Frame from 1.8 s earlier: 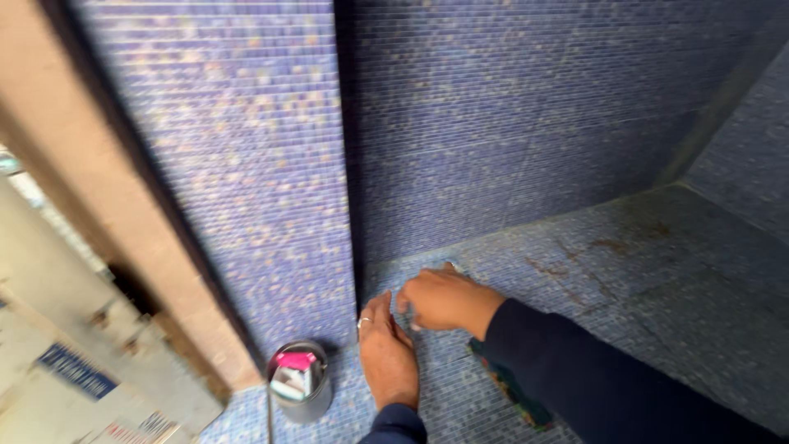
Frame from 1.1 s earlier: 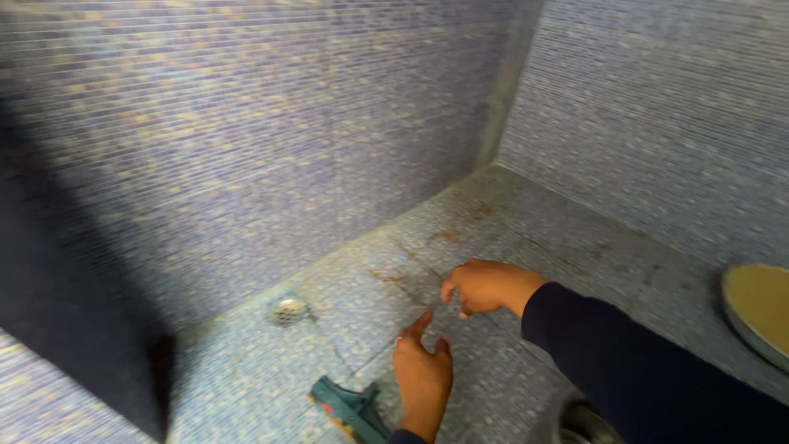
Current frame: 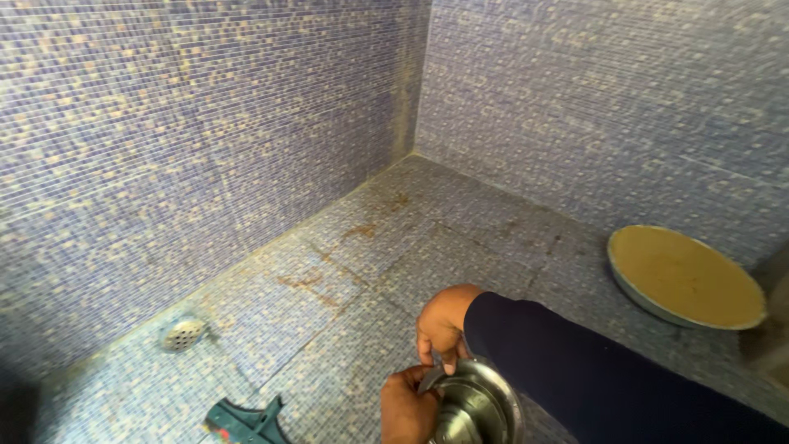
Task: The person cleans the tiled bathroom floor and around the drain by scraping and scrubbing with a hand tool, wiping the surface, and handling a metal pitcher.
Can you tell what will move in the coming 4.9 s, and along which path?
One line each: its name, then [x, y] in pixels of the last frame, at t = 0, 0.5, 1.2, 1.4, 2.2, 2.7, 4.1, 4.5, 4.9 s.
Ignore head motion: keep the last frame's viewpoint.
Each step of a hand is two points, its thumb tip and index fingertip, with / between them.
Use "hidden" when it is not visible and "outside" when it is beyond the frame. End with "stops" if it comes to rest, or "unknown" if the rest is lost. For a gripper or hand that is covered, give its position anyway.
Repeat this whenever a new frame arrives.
stainless steel pitcher: [475, 406] [316, 375] [264, 350] [267, 343] [270, 306] [263, 305] [264, 308] [259, 310] [258, 311]
left hand: [437, 389]/[440, 374] [295, 345]/[294, 338] [231, 362]/[244, 393] [262, 368]/[280, 388] [270, 299]/[261, 315] [265, 298]/[255, 316] [275, 291]/[263, 309] stops
right hand: [451, 375]/[432, 373] [319, 329]/[316, 330] [255, 301]/[255, 309] [259, 292]/[242, 295] [293, 263]/[284, 272] [288, 269]/[277, 275] [302, 257]/[302, 264] [304, 262]/[300, 267] [304, 267]/[298, 275]

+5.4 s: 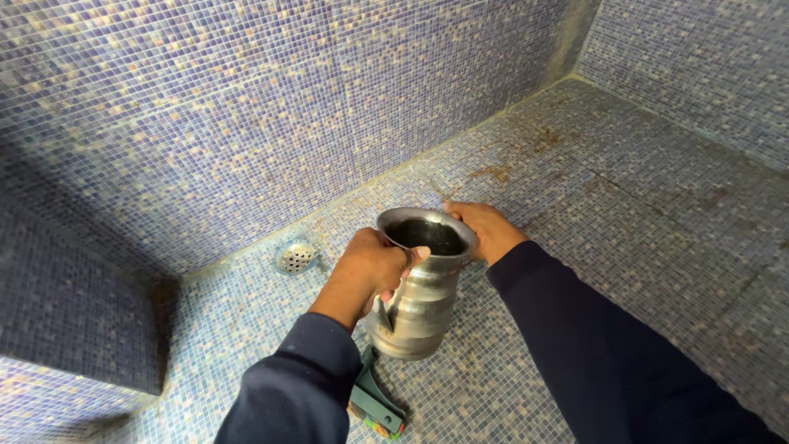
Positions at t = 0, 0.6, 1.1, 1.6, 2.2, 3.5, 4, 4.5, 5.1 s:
stainless steel pitcher: [420, 285] [420, 283] [424, 281] [425, 281] [421, 284] [441, 292] [523, 268] [489, 263] [467, 274]
left hand: [427, 252]/[399, 274] [430, 251]/[401, 271] [435, 251]/[410, 270] [436, 248]/[413, 267] [431, 254]/[401, 275] [441, 274]/[425, 285] [514, 305]/[508, 296] [451, 277]/[460, 270] [342, 212]/[363, 209]
right hand: [447, 200]/[454, 215] [442, 211]/[438, 221] [448, 206]/[439, 220] [457, 208]/[446, 216] [453, 208]/[446, 219] [436, 229]/[441, 221] [534, 214]/[518, 201] [496, 224]/[487, 230] [369, 198]/[347, 190]

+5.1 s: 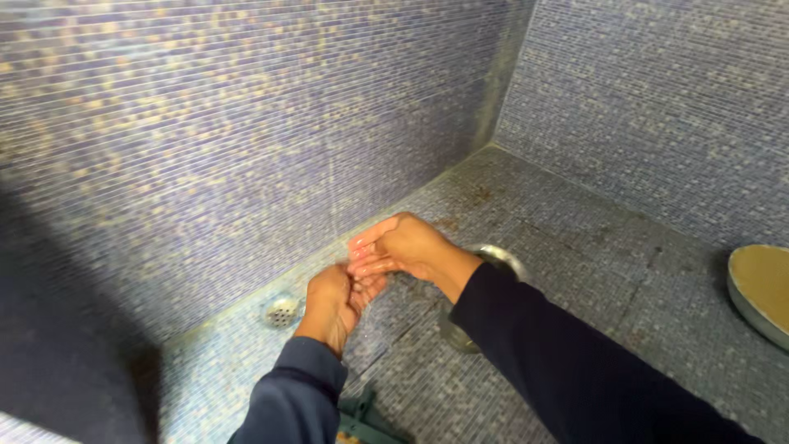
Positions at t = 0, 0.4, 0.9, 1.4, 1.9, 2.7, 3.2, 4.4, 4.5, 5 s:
teal squeegee head: [366, 424] [366, 424] [366, 424] [366, 424] [366, 424] [310, 379] [170, 254] [101, 177] [107, 198] [184, 300]
left hand: [347, 265]/[365, 261] [322, 285]/[326, 293] [386, 297]/[393, 288] [302, 204]/[310, 196] [254, 267]/[257, 265] [275, 345]/[276, 341] [206, 243]/[209, 241] [64, 280]/[5, 206] [66, 285]/outside [140, 369]/[111, 317]
right hand: [377, 252]/[356, 246] [476, 240]/[470, 237] [517, 267]/[516, 264] [329, 209]/[321, 195] [308, 277]/[306, 272] [340, 388]/[344, 356] [241, 250]/[242, 238] [115, 202]/[99, 175] [112, 219]/[95, 193] [195, 317]/[175, 302]

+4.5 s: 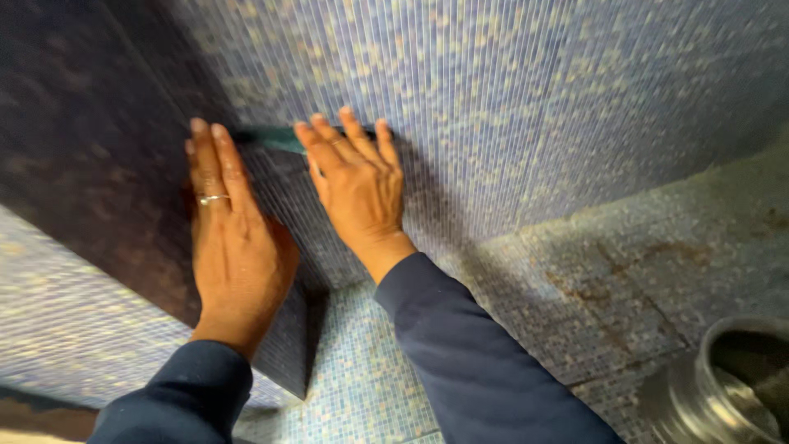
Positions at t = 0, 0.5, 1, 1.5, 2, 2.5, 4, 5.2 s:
teal squeegee head: [300, 138] [355, 258] [361, 276] [350, 323] [335, 355] [328, 375] [323, 356] [397, 339]
left hand: [261, 217]/[222, 134] [306, 304]/[297, 247] [320, 344]/[300, 295] [322, 395]/[303, 360] [319, 422]/[293, 382] outside/[293, 397] [360, 412]/[353, 371] [400, 389]/[406, 358]
right hand: [312, 156]/[304, 125] [361, 268]/[349, 247] [356, 285]/[350, 274] [369, 319]/[338, 322] [361, 358]/[326, 365] [354, 374]/[322, 384] [352, 374]/[332, 378] [411, 337]/[392, 343]

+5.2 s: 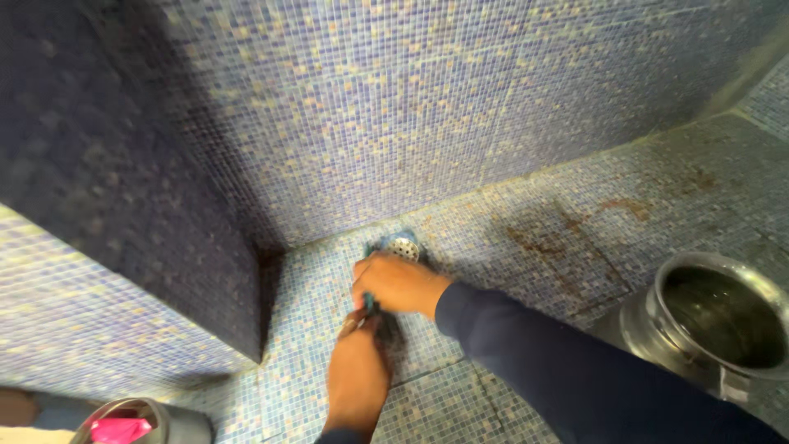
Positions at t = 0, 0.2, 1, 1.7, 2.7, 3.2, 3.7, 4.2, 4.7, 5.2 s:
teal squeegee head: [371, 297] [315, 343] [405, 329] [442, 382] [407, 265] [454, 347] [501, 350] [442, 285] [403, 258] [307, 333]
left hand: [373, 353]/[378, 322] [328, 399]/[327, 372] [400, 392]/[395, 355] [411, 430]/[412, 413] [388, 361]/[381, 315] [443, 397]/[441, 351] [481, 394]/[480, 366] [425, 353]/[424, 312] [394, 311]/[384, 279] [325, 369]/[307, 330]
right hand: [381, 301]/[362, 308] [336, 359]/[309, 367] [433, 328]/[398, 328] [456, 425]/[424, 389] [416, 278]/[392, 258] [482, 375]/[452, 344] [519, 400]/[486, 359] [452, 320]/[427, 292] [412, 279]/[392, 256] [323, 345]/[315, 322]

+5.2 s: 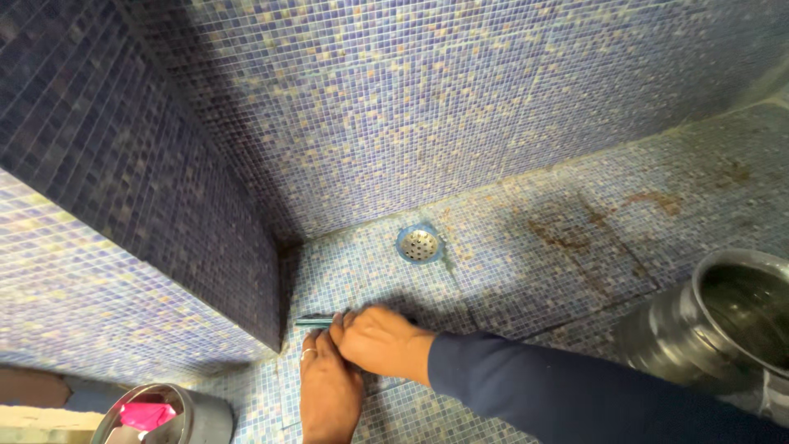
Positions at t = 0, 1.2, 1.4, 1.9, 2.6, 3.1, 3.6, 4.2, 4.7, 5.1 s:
teal squeegee head: [333, 321] [493, 262] [538, 289] [521, 258] [460, 230] [442, 208] [432, 236] [409, 217] [425, 243] [458, 315]
left hand: [350, 357]/[333, 318] [454, 349]/[457, 294] [493, 368]/[507, 320] [496, 340]/[503, 294] [440, 301]/[431, 256] [392, 283]/[382, 240] [403, 296]/[389, 254] [391, 276]/[389, 219] [405, 300]/[416, 241] [444, 365]/[451, 313]
right hand: [349, 333]/[341, 311] [493, 255]/[504, 250] [547, 277]/[560, 282] [527, 248]/[536, 248] [465, 228]/[468, 212] [433, 212]/[429, 206] [424, 242]/[410, 234] [431, 224]/[415, 218] [453, 255]/[439, 240] [469, 340]/[461, 314]

